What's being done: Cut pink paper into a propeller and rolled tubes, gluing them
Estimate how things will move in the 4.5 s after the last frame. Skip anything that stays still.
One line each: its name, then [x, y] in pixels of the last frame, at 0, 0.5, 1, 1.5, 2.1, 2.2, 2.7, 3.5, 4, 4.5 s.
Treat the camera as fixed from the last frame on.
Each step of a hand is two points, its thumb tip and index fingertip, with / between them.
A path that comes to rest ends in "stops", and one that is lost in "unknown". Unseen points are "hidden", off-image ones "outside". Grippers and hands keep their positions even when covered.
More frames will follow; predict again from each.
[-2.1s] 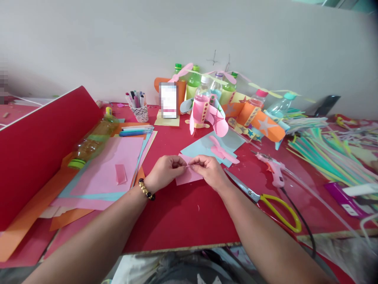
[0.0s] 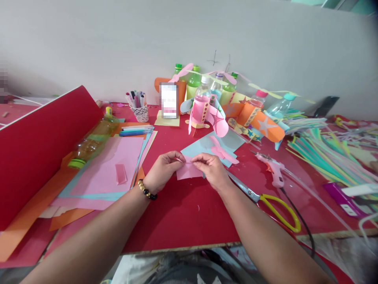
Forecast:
left hand: [184, 163]/[183, 163] [187, 163]/[185, 165] [189, 165]/[187, 169] [187, 166]/[187, 169] [184, 169]/[187, 171] [184, 170]/[187, 172] [183, 171]/[187, 173] [185, 167]/[186, 170] stops
right hand: [194, 163]/[191, 162] [195, 164]/[189, 165] [194, 165]/[189, 165] [190, 167]/[189, 168] [189, 169]/[189, 171] [189, 169]/[190, 172] [190, 168]/[189, 172] [191, 165]/[191, 169] [191, 165]/[191, 169] [190, 166]/[188, 165]

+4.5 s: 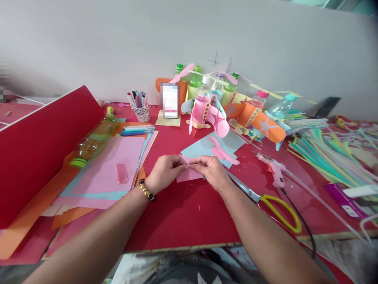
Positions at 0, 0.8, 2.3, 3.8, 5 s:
right hand: [191, 165]/[189, 164] [191, 166]/[189, 169] [194, 165]/[193, 169] [191, 167]/[190, 172] [191, 168]/[191, 172]

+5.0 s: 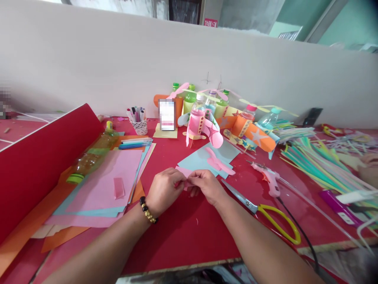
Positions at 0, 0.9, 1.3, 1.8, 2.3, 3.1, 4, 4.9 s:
right hand: [188, 180]/[188, 184] [189, 180]/[188, 184] [189, 178]/[188, 182] [189, 180]/[188, 183] [188, 180]/[187, 185] [186, 182]/[186, 187] [185, 186]/[184, 189] [186, 186]/[187, 192]

